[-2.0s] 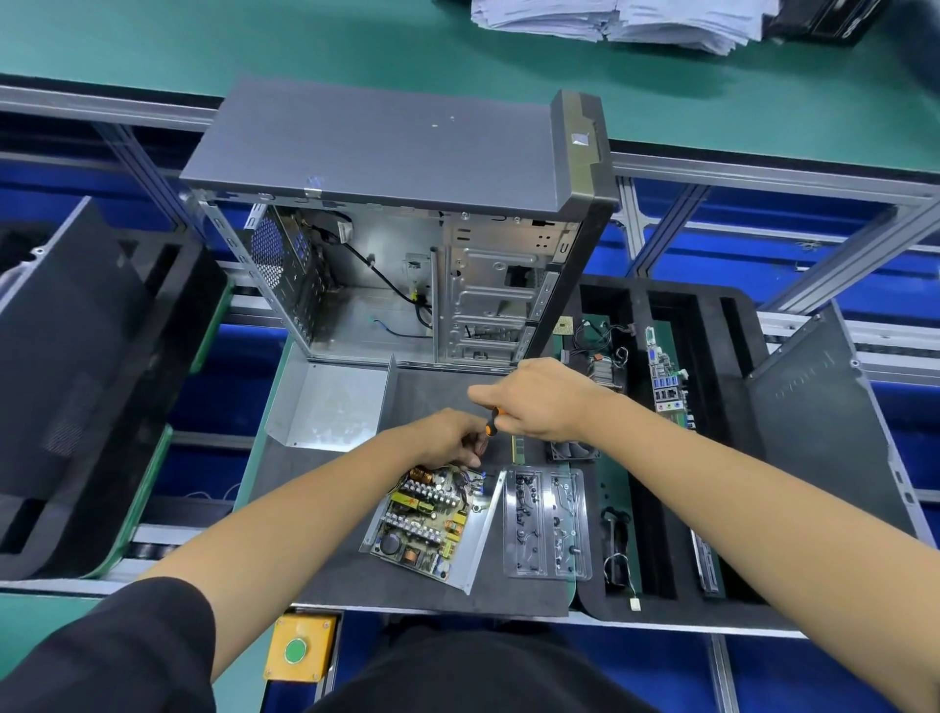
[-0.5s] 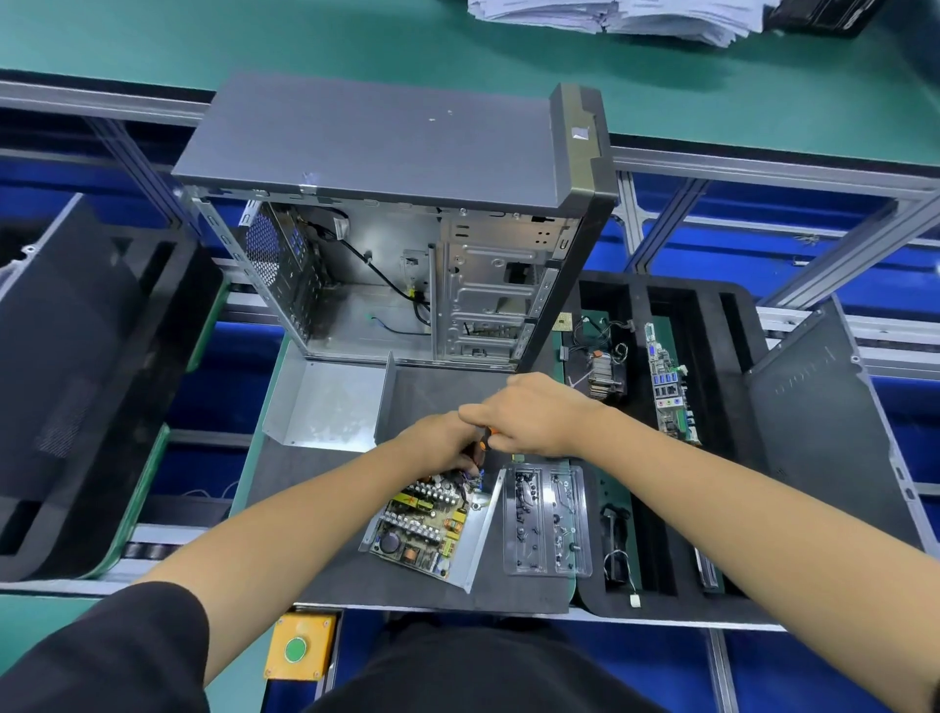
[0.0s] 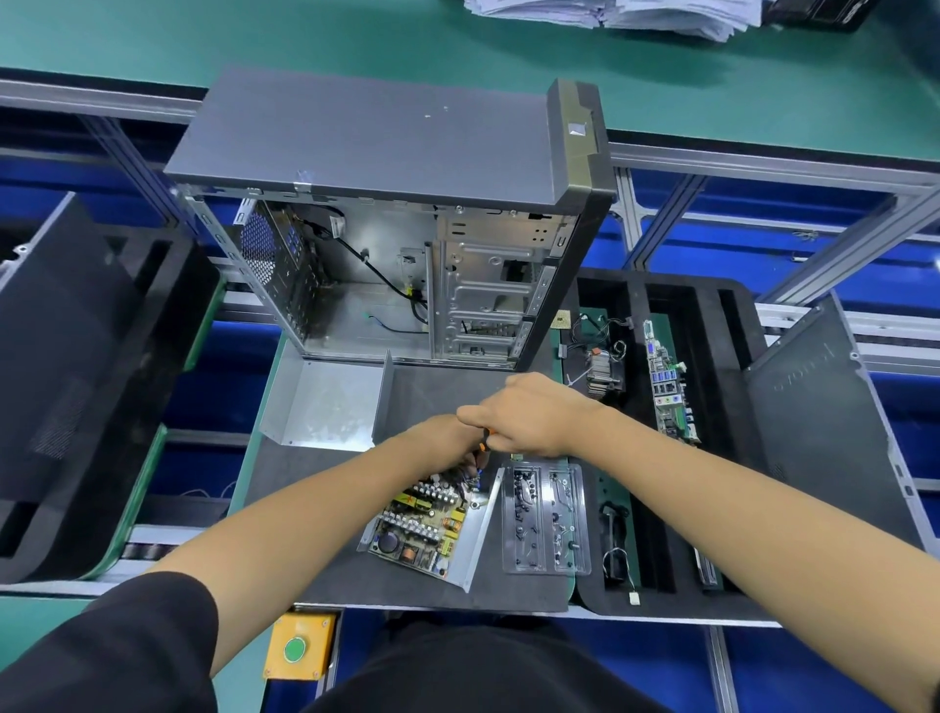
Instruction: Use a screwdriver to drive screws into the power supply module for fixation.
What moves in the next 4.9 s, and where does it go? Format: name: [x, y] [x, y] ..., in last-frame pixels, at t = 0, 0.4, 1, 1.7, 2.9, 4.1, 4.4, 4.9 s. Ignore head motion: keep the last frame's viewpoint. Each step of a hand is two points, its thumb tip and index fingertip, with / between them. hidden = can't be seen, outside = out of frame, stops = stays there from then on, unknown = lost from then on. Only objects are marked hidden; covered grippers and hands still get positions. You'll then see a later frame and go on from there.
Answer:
left hand: [486, 438]/[482, 469] [455, 447]/[458, 452] [463, 438]/[467, 447] [481, 439]/[478, 467] [481, 438]/[474, 468] [481, 468]/[471, 451] [471, 461]/[477, 456] [482, 469]/[490, 451]
right hand: [489, 426]/[491, 417] [485, 432]/[485, 425] [486, 431]/[486, 423] [484, 427]/[488, 417] [490, 425]/[493, 416] [473, 435]/[476, 413] [484, 430]/[460, 426] [477, 435]/[454, 426]

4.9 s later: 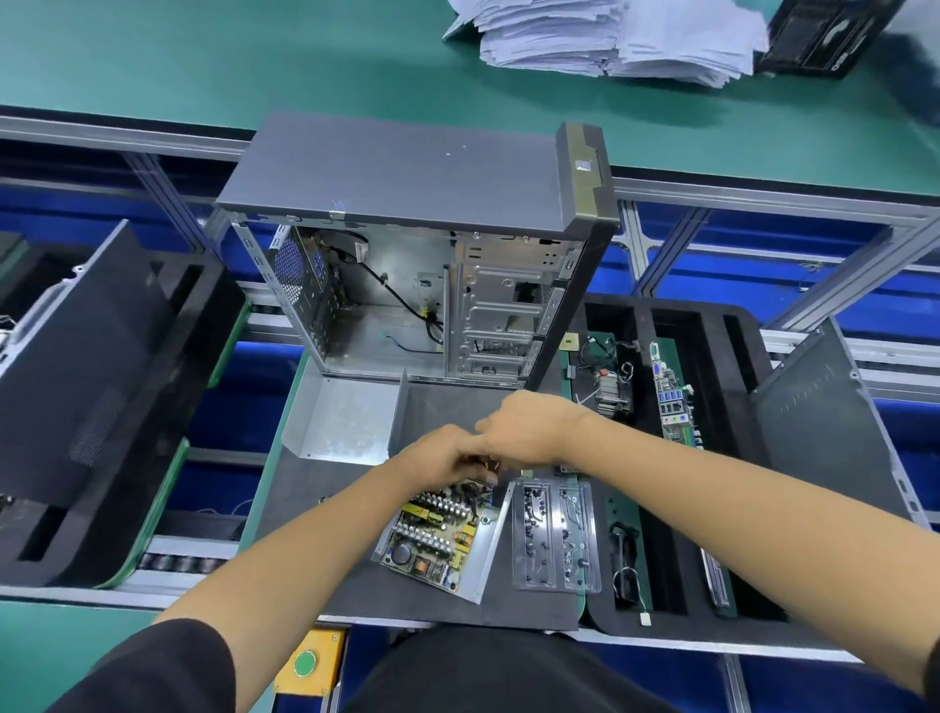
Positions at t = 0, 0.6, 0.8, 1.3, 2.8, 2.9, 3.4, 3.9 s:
left hand: [494, 482]/[501, 465] [506, 473]/[497, 456] [506, 477]/[491, 463] [501, 483]/[496, 459] [505, 474]/[464, 475] [503, 475]/[467, 475] [509, 468]/[481, 472] [503, 466]/[468, 478]
right hand: [489, 447]/[467, 439] [494, 436]/[473, 429] [484, 445]/[491, 428] [481, 459]/[496, 449] [491, 455]/[501, 446] [491, 460]/[503, 448] [496, 450]/[506, 440] [486, 449]/[481, 440]

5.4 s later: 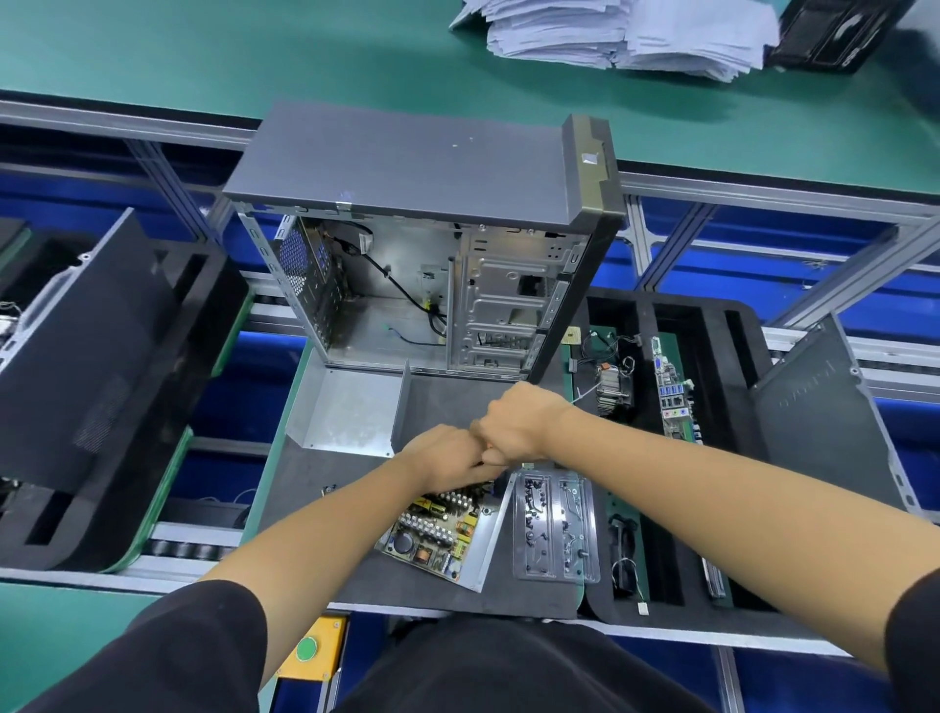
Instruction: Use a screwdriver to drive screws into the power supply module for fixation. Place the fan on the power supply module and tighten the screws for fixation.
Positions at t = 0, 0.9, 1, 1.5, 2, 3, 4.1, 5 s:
orange and black screwdriver: hidden hidden hidden [508, 415] [474, 438] [478, 432] [491, 420] [470, 406]
power supply module with wires: [444, 526] [447, 528] [447, 528] [445, 523] [445, 519] [442, 516] [440, 517] [422, 497]
left hand: [503, 461]/[471, 467] [509, 463]/[475, 466] [506, 473]/[475, 469] [411, 442]/[429, 423] [397, 522]/[361, 505] [414, 380]/[413, 372] [421, 436]/[389, 432] [435, 435]/[430, 440]
right hand: [477, 447]/[491, 426] [495, 437]/[497, 430] [490, 437]/[504, 431] [533, 402]/[540, 415] [504, 439]/[491, 450] [494, 445]/[498, 446] [503, 441]/[491, 448] [492, 427]/[477, 440]

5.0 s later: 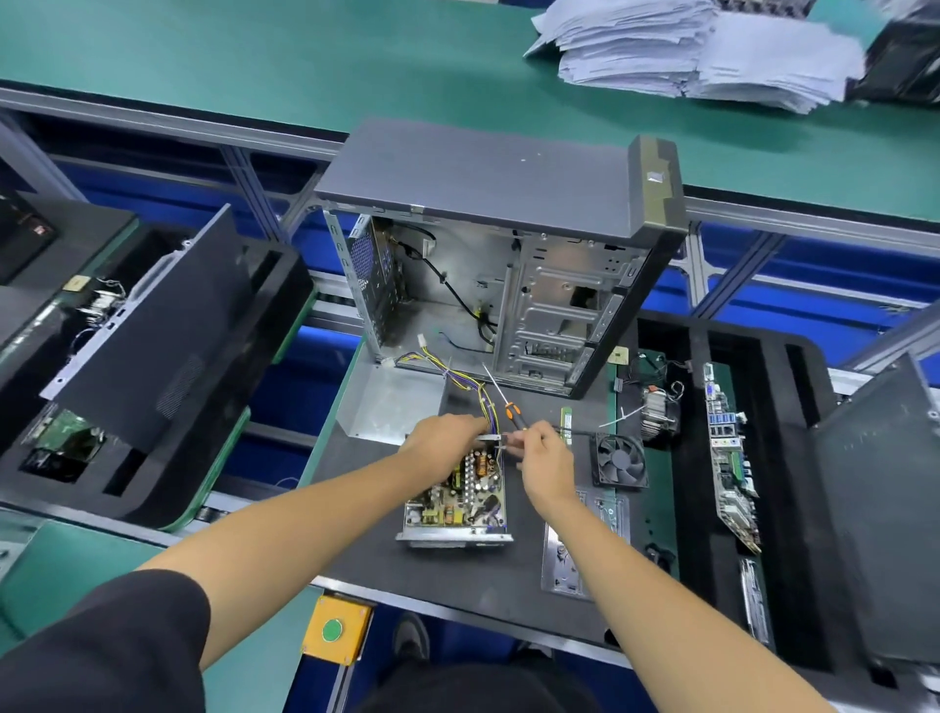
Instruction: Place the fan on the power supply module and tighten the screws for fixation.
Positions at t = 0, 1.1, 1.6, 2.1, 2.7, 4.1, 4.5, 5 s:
orange and black screwdriver: [513, 412] [467, 384] [477, 371] [464, 373] [537, 421] [558, 405] [576, 403] [606, 429]
power supply module with wires: [457, 497] [453, 494] [453, 494] [453, 494] [458, 500] [481, 487] stops
left hand: [476, 437]/[471, 441] [334, 410]/[345, 401] [339, 414]/[345, 406] [345, 415]/[337, 396] [471, 452]/[480, 425] [511, 557]/[514, 531] [517, 560]/[504, 530] [502, 551]/[520, 529]
right hand: [532, 435]/[517, 446] [463, 392]/[468, 402] [474, 385]/[478, 394] [470, 385]/[462, 396] [549, 443]/[541, 452] [540, 414]/[537, 426] [555, 424]/[563, 423] [581, 447]/[595, 437]

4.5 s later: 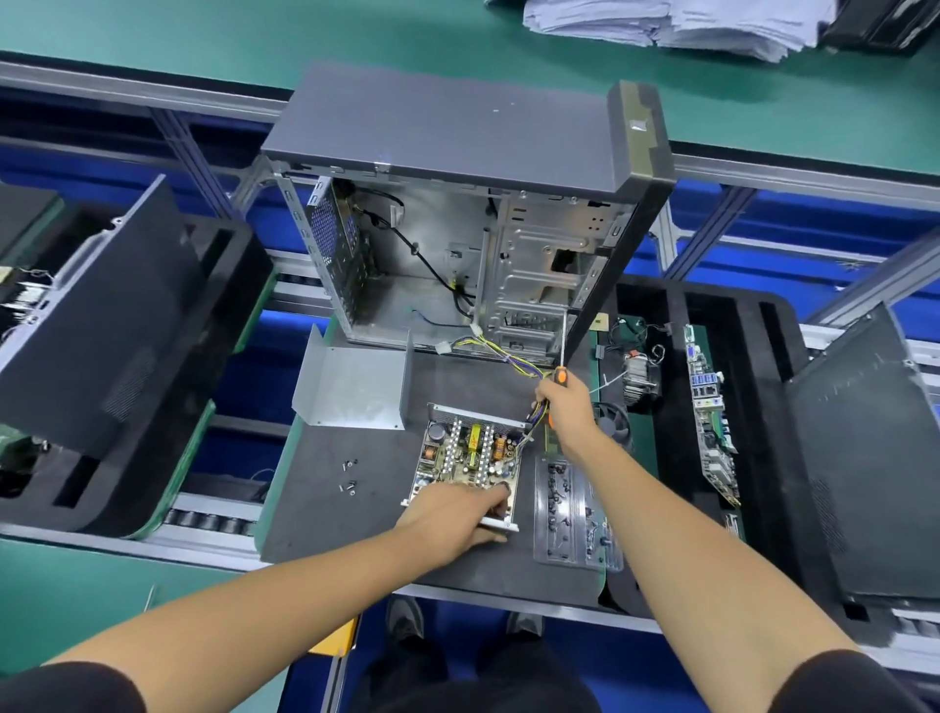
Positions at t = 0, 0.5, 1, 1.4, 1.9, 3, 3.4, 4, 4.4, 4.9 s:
orange and black screwdriver: [561, 373] [591, 398] [593, 404] [594, 395] [600, 401] [576, 377] [555, 385] [546, 378] stops
power supply module with wires: [467, 465] [468, 466] [466, 468] [477, 461] [462, 460] [477, 431] [477, 432] [471, 428] stops
left hand: [510, 536]/[495, 507] [495, 529]/[511, 504] [487, 540]/[500, 511] [493, 518]/[485, 495] [510, 453]/[506, 458] [521, 400]/[512, 420] [520, 397]/[503, 411] [555, 493]/[561, 498] [541, 498]/[551, 484] [538, 492]/[549, 477]
right hand: [540, 396]/[549, 395] [567, 417]/[581, 406] [569, 426]/[577, 410] [569, 414]/[579, 402] [579, 412]/[580, 408] [562, 389]/[553, 391] [536, 409]/[529, 394] stops

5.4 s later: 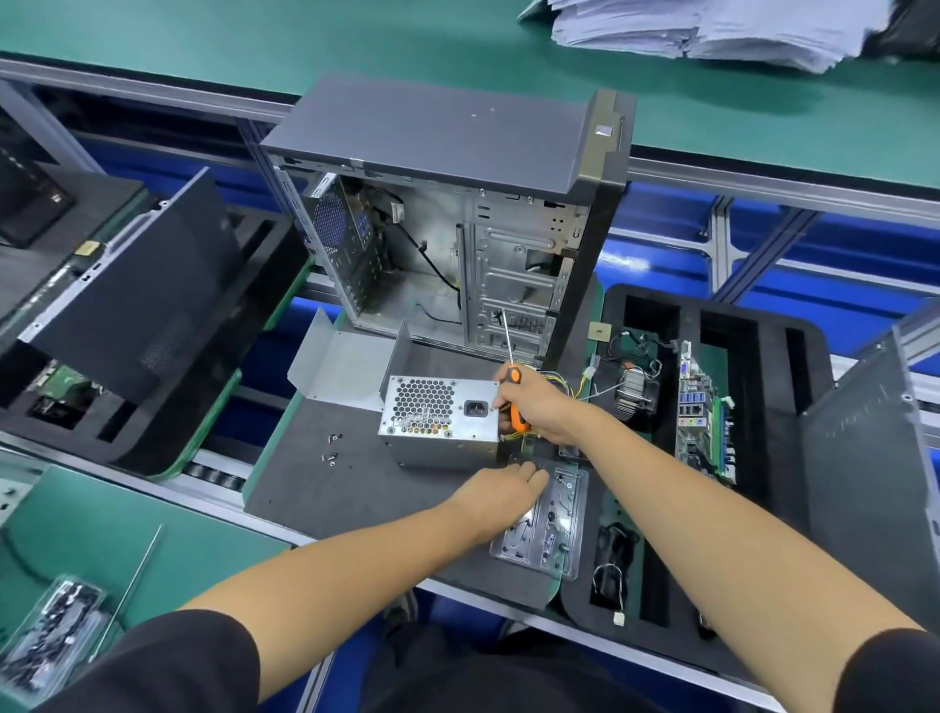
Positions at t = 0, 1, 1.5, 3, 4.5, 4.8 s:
left hand: [507, 491]/[528, 477] [566, 523]/[563, 500] [521, 482]/[543, 484] [523, 479]/[520, 471] [443, 407]/[441, 402] [447, 403]/[448, 399]

